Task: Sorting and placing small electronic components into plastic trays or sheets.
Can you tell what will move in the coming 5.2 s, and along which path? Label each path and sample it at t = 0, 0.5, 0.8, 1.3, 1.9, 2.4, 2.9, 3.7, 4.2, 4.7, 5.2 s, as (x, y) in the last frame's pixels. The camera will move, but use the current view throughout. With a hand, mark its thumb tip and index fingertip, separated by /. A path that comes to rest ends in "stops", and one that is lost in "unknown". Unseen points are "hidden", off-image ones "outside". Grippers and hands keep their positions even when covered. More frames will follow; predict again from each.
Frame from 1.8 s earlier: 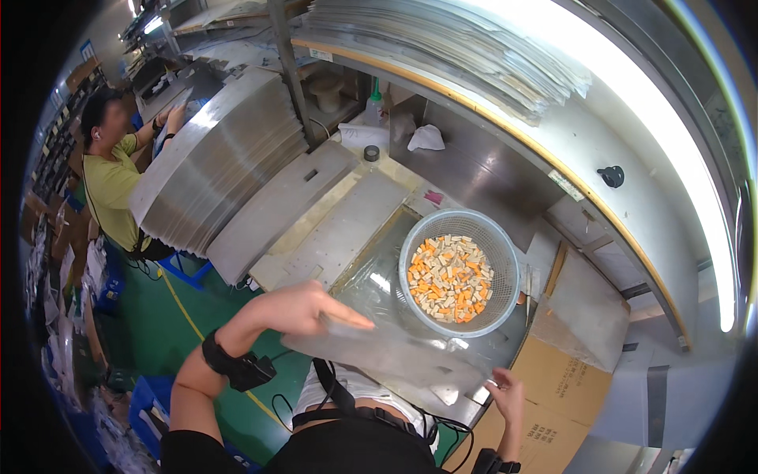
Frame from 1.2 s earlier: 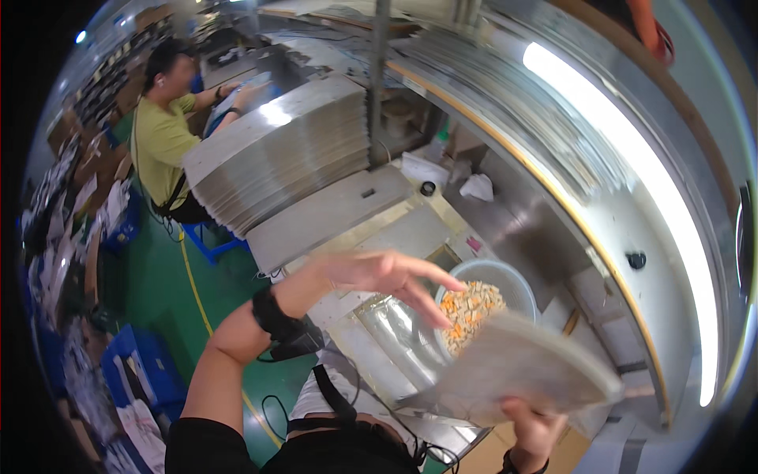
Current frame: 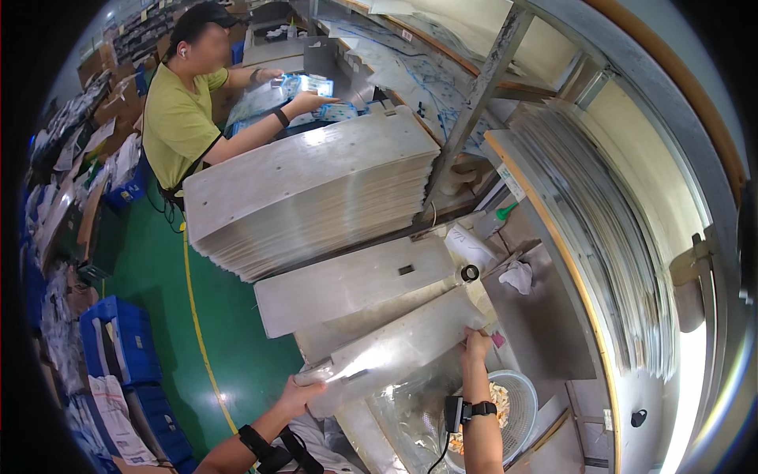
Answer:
translucent plastic sheet stack with slot: (397, 351) (406, 349) (405, 351) (400, 349) (414, 343) (420, 369) stops
clear plastic sheet stack with orange bits: (557, 453) (557, 453) (557, 453) (557, 453) (557, 453) (557, 453) (557, 453) (557, 453) outside outside outside
left hand: (325, 387)/(323, 376) (339, 387)/(336, 374) (337, 389)/(334, 376) (328, 381)/(317, 366) (347, 401)/(336, 357) (339, 392)/(330, 346) (436, 444)/(458, 408) unknown
right hand: (466, 328)/(467, 324) (475, 336)/(478, 335) (474, 332)/(481, 333) (465, 330)/(471, 331) (429, 358)/(432, 351) outside/(497, 465) outside outside stops

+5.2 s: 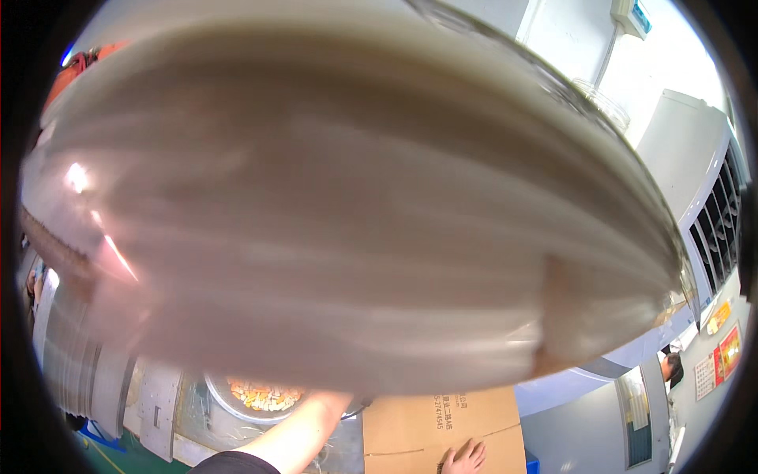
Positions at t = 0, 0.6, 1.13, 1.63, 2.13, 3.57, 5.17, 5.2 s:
clear plastic sheet stack with orange bits: (436, 369) (434, 368) (423, 386) (423, 386) (421, 388) (424, 384) (374, 411) (374, 408)
left hand: (396, 334)/(400, 329) (390, 387)/(389, 379) (379, 407)/(378, 401) (376, 401)/(378, 399) (374, 410)/(372, 402) (385, 414)/(377, 399) (300, 437)/(309, 411) (294, 435)/(304, 409)
right hand: (451, 451)/(474, 441) (453, 450)/(471, 442) (447, 436)/(419, 438) (406, 431)/(399, 426) (408, 438)/(403, 432) (413, 421)/(403, 413) (469, 403)/(458, 389) (472, 401)/(460, 387)

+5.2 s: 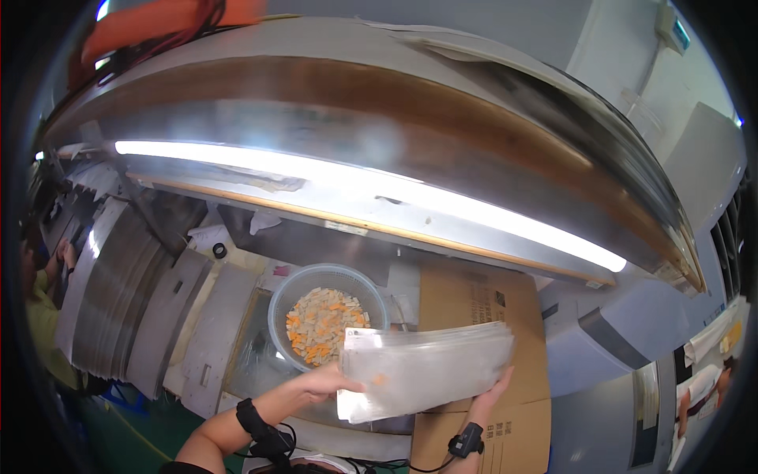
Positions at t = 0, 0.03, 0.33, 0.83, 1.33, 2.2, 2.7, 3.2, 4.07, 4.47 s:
clear plastic sheet stack with orange bits: (426, 371) (427, 369) (431, 342) (414, 300) (417, 297) (418, 308) (451, 366) (437, 445) (408, 443) (407, 443)
round plastic basket of orange and white pieces: (326, 318) (326, 318) (326, 318) (326, 318) (326, 318) (327, 321) (323, 400) (328, 394) stops
left hand: (365, 389)/(374, 365) (359, 387)/(369, 363) (332, 363)/(340, 342) (304, 310)/(320, 307) (317, 321)/(333, 320) (294, 325)/(273, 301) (291, 383)/(283, 346) (334, 432)/(347, 430) (306, 414)/(336, 396) (309, 411)/(334, 396)
right hand: (513, 368)/(502, 356) (515, 367)/(504, 355) (526, 347)/(519, 337) (493, 313)/(510, 293) (478, 312)/(496, 293) (489, 321)/(520, 300) (574, 383)/(583, 337) unknown

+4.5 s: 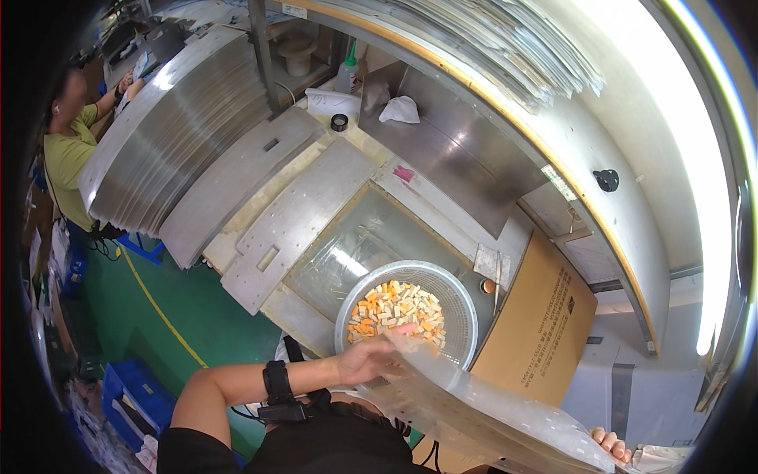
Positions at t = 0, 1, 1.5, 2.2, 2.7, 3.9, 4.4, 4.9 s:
clear plastic sheet stack with orange bits: (488, 415) (504, 422) (540, 420) (527, 358) (464, 316) (329, 307) (335, 320) (315, 322)
left hand: (394, 345)/(414, 332) (399, 332)/(408, 325) (441, 427)/(472, 395) (441, 371)/(460, 378) (369, 246)/(395, 248) (225, 242)/(271, 246) (213, 258)/(256, 257) (221, 283)/(265, 275)
right hand: (612, 450)/(623, 436) (609, 462)/(622, 448) (604, 453)/(611, 439) (602, 432)/(612, 407) (525, 402)/(536, 389) (431, 361)/(428, 342) (419, 388)/(419, 375) (396, 382)/(396, 368)

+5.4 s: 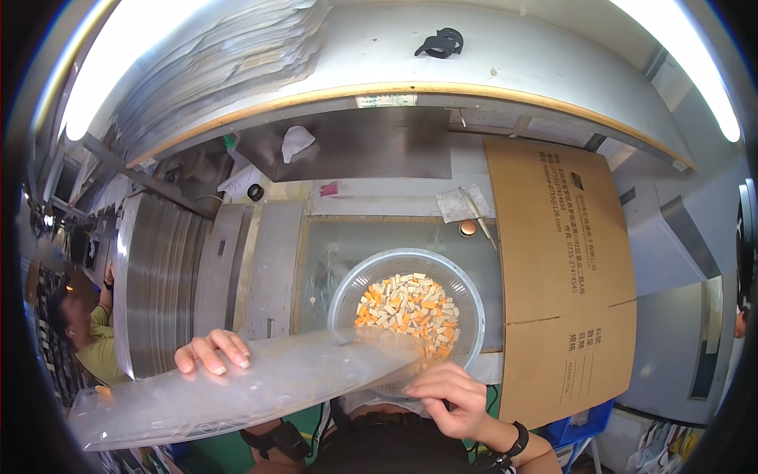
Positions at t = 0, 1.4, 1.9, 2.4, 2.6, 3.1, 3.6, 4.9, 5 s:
clear plastic sheet stack with orange bits: (261, 383) (259, 386) (258, 391) (258, 398) (257, 396) (257, 398) (262, 399) (306, 351) (332, 333)
left hand: (184, 383)/(185, 367) (191, 384)/(194, 371) (191, 387)/(195, 372) (199, 397)/(210, 377) (201, 395)/(207, 378) (212, 390)/(211, 378) (222, 389)/(218, 377) (244, 298)/(260, 268) (255, 307)/(272, 285)
right hand: (425, 395)/(416, 389) (412, 387)/(401, 371) (418, 411)/(403, 404) (409, 390)/(395, 370) (403, 388)/(391, 358) (386, 399)/(378, 378) (389, 401)/(387, 394) (375, 378)/(358, 349) (385, 362)/(372, 330)

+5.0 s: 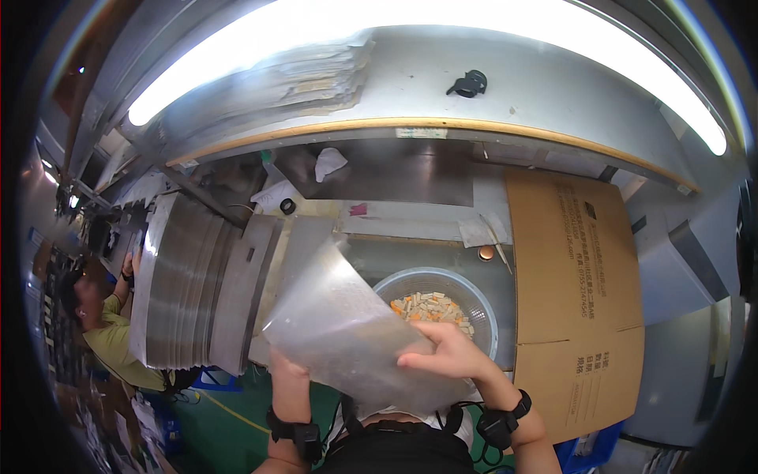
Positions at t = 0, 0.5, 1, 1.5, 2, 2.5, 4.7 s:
clear plastic sheet stack with orange bits: (355, 338) (328, 307) (317, 303) (354, 307) (379, 323) (385, 332) (271, 354)
left hand: (282, 309)/(301, 290) (246, 301)/(289, 281) (298, 323)/(294, 289) (355, 362)/(350, 351) (372, 378)/(367, 368) (381, 389)/(374, 374) (176, 351)/(182, 347)
right hand: (403, 367)/(393, 338) (426, 369)/(431, 353) (431, 373)/(429, 354) (461, 290)/(460, 252) (500, 278)/(494, 256) (491, 285)/(467, 280) (424, 387)/(412, 375)

